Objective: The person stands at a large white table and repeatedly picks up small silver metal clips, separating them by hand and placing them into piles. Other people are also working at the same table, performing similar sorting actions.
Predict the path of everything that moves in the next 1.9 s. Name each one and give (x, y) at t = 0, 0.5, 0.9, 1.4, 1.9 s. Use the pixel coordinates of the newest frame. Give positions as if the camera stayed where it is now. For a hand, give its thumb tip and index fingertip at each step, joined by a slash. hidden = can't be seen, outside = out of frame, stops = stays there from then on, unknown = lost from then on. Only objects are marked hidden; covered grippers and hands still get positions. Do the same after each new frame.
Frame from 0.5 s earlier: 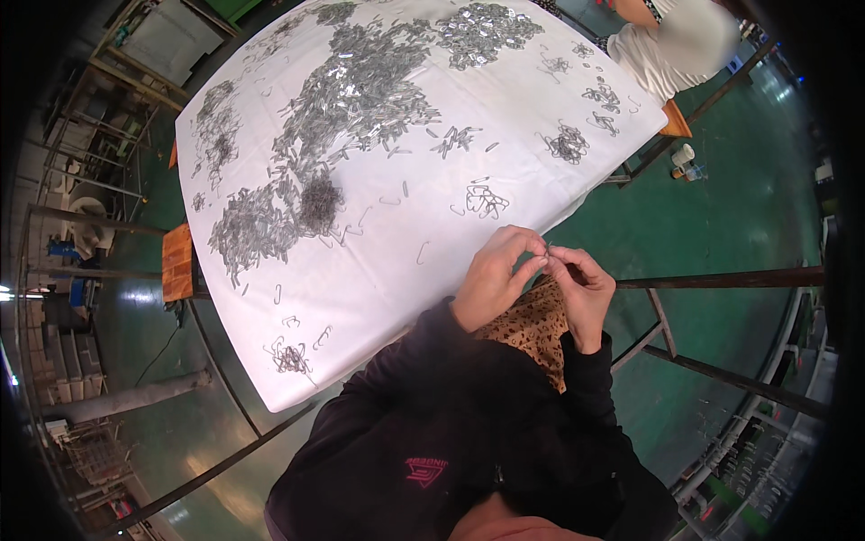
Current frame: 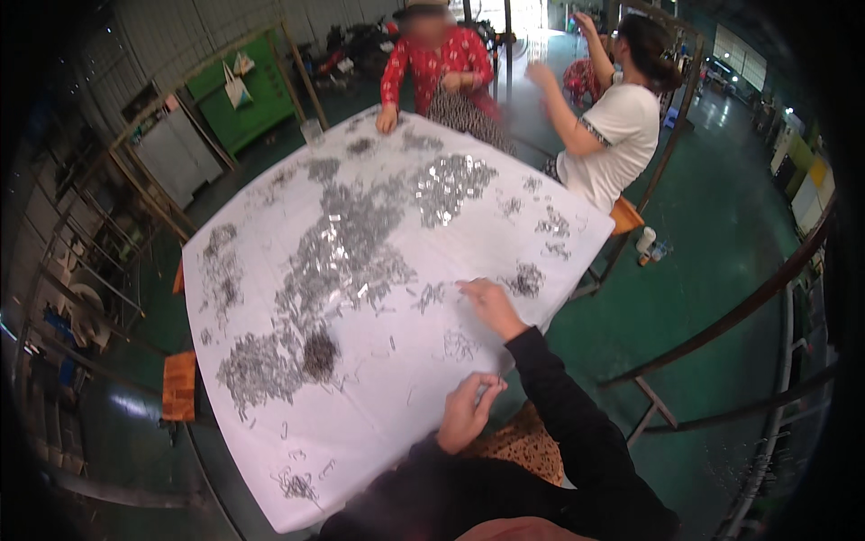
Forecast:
chain of linked silver metal clips: (503, 385) (499, 393) (508, 368) (513, 370) (507, 377)
small silver metal clip: (475, 320) (494, 339) (509, 355) (511, 365) (508, 369)
left hand: (495, 386)/(495, 383) (493, 393)/(490, 389) (505, 382)/(504, 376) (510, 380)/(506, 371) (373, 358)/(372, 352)
right hand: (473, 299)/(465, 291) (467, 308)/(466, 306) (520, 351)/(514, 341) (528, 361)/(529, 349) (522, 368)/(520, 358)

